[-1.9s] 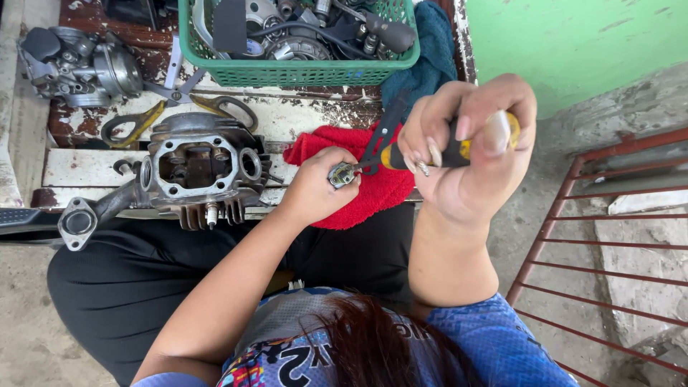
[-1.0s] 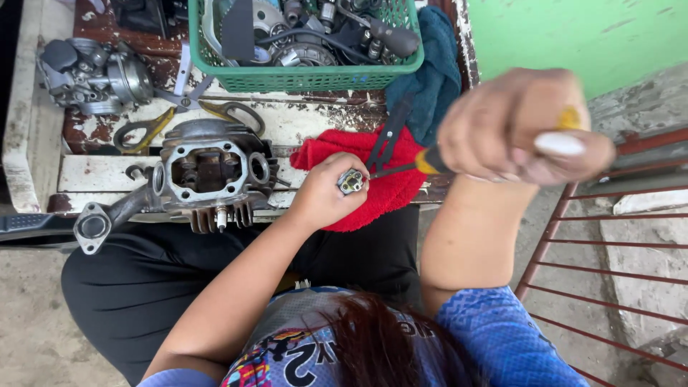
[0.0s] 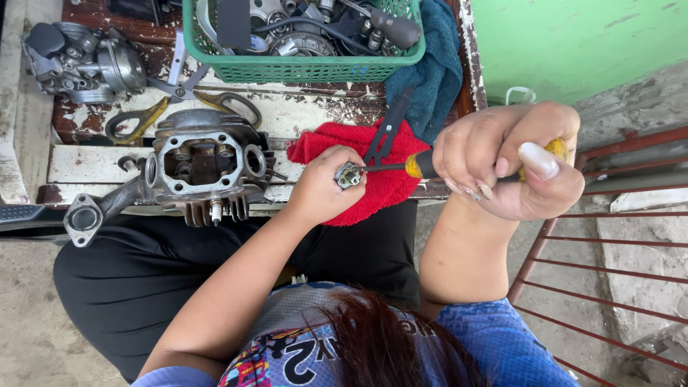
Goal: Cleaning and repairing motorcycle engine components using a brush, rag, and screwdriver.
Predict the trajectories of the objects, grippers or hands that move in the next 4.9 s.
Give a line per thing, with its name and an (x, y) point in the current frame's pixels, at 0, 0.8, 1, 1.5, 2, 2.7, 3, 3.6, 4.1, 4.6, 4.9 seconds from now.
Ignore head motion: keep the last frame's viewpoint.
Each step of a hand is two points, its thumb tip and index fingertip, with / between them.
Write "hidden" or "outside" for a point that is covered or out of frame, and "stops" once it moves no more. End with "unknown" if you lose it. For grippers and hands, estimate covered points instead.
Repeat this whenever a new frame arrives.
yellow and black screwdriver: (439, 162) (434, 164) (415, 154) (416, 146) (430, 148) (424, 138) (414, 139) (418, 140) (426, 143) (418, 130) (429, 136)
right hand: (528, 160)/(516, 174) (569, 148)/(540, 152) (513, 130)/(506, 146) (528, 135)/(514, 150) (536, 118)/(521, 136) (486, 121)/(463, 125) (493, 80)/(467, 122) (504, 102)/(471, 95) (523, 151)/(502, 88) (522, 89)/(486, 65) (607, 140)/(490, 99)

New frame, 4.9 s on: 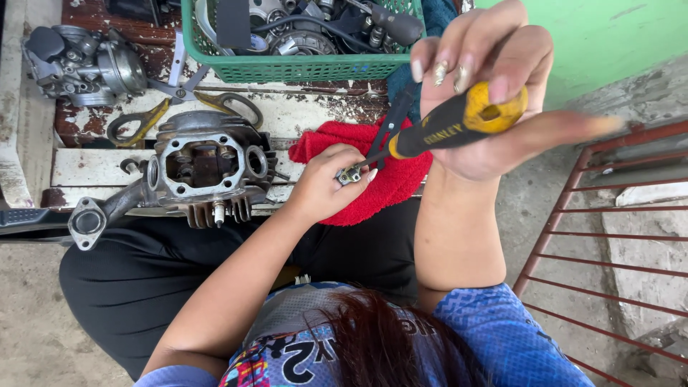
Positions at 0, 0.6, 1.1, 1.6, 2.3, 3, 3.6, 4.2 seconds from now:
yellow and black screwdriver: (430, 132) (414, 128) (421, 122) (421, 119) (428, 123) (431, 119) (420, 121) (438, 122)
right hand: (612, 135)/(492, 94) (446, 137)/(473, 88) (529, 162)/(484, 71) (531, 88)/(491, 73) (463, 103)/(509, 58) (506, 104)/(516, 43) (470, 104)/(533, 38) (519, 117)/(519, 80)

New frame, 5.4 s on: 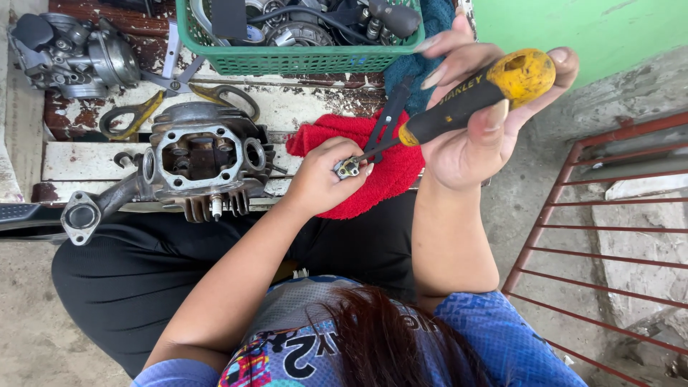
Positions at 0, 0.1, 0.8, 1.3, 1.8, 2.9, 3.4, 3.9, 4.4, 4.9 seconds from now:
yellow and black screwdriver: (441, 117) (426, 120) (379, 198) (365, 222) (474, 147) (438, 121) (439, 117) (419, 111) (401, 106) (404, 106)
small metal engine part: (346, 168) (348, 166) (349, 154) (345, 161) stops
left hand: (364, 173)/(361, 162) (364, 173)/(361, 160) (371, 159)/(368, 149) (368, 169)/(366, 158) (361, 168)/(358, 159) (361, 169)/(358, 157) (361, 170)/(358, 158) (365, 169)/(361, 154) (363, 169)/(358, 159) (365, 171)/(358, 161)
right hand: (486, 107)/(547, 51) (491, 112)/(473, 66) (345, 240)/(365, 237) (363, 215)/(354, 232) (472, 129)/(483, 126) (502, 75)/(502, 76) (502, 68)/(503, 51) (442, 63)/(512, 18) (437, 80)/(497, 1) (440, 76)/(464, 42)

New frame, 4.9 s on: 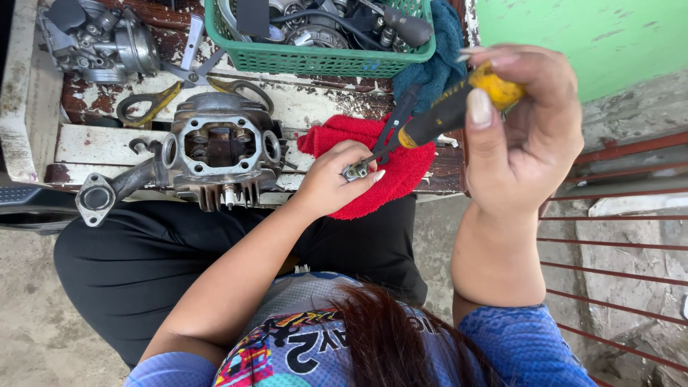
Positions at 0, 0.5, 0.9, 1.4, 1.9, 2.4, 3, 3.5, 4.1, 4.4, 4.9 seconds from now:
yellow and black screwdriver: (435, 120) (445, 121) (438, 115) (435, 119) (439, 119) (441, 135) (450, 125) (453, 138) (468, 148) (457, 127) (434, 135)
right hand: (472, 95)/(498, 67) (473, 93)/(509, 63) (523, 89)/(523, 49) (506, 112)/(521, 76) (470, 121)/(513, 92) (515, 129)/(516, 118) (510, 124)/(461, 64) (510, 144)/(452, 95) (474, 186)/(497, 117) (530, 121)/(502, 52) (509, 113)/(421, 102)

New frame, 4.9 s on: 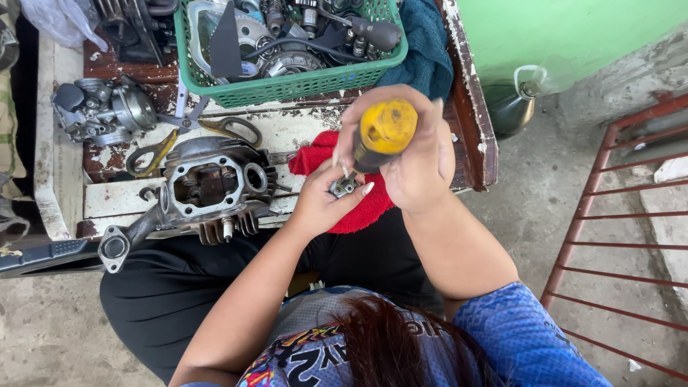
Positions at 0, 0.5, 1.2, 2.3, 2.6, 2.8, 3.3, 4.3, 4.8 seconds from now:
yellow and black screwdriver: (373, 145) (375, 149) (370, 183) (373, 169) (411, 125) (381, 136) (390, 171) (385, 167) (398, 144)
left hand: (365, 192)/(359, 182) (365, 193)/(361, 180) (365, 195)/(355, 169) (364, 196)/(356, 168) (366, 193)/(355, 168) (366, 193)/(351, 165) (366, 196)/(349, 165) (365, 202)/(351, 169) (367, 198)/(344, 169)
right hand: (439, 112)/(357, 114) (378, 175)/(404, 107) (367, 196)/(356, 170) (364, 190)/(357, 168) (392, 150)/(397, 125) (376, 156)/(384, 149) (375, 190)/(365, 170) (368, 187)/(362, 173) (378, 159)/(374, 148)

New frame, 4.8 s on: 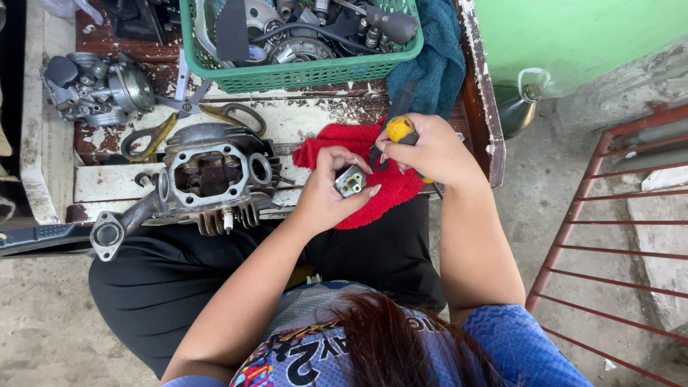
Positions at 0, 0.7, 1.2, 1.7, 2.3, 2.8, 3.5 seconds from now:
yellow and black screwdriver: (409, 138) (394, 187) (418, 173) (448, 184) (414, 170) (396, 159) (374, 151)
left hand: (373, 191)/(351, 161) (375, 194)/(351, 159) (376, 190)/(362, 161) (372, 186)/(371, 172) stops
right hand: (387, 152)/(383, 141) (370, 206)/(361, 180) (385, 191)/(383, 165) (545, 167)/(542, 178) (484, 142)/(512, 124) (445, 125)/(476, 100) (420, 158)/(431, 110)

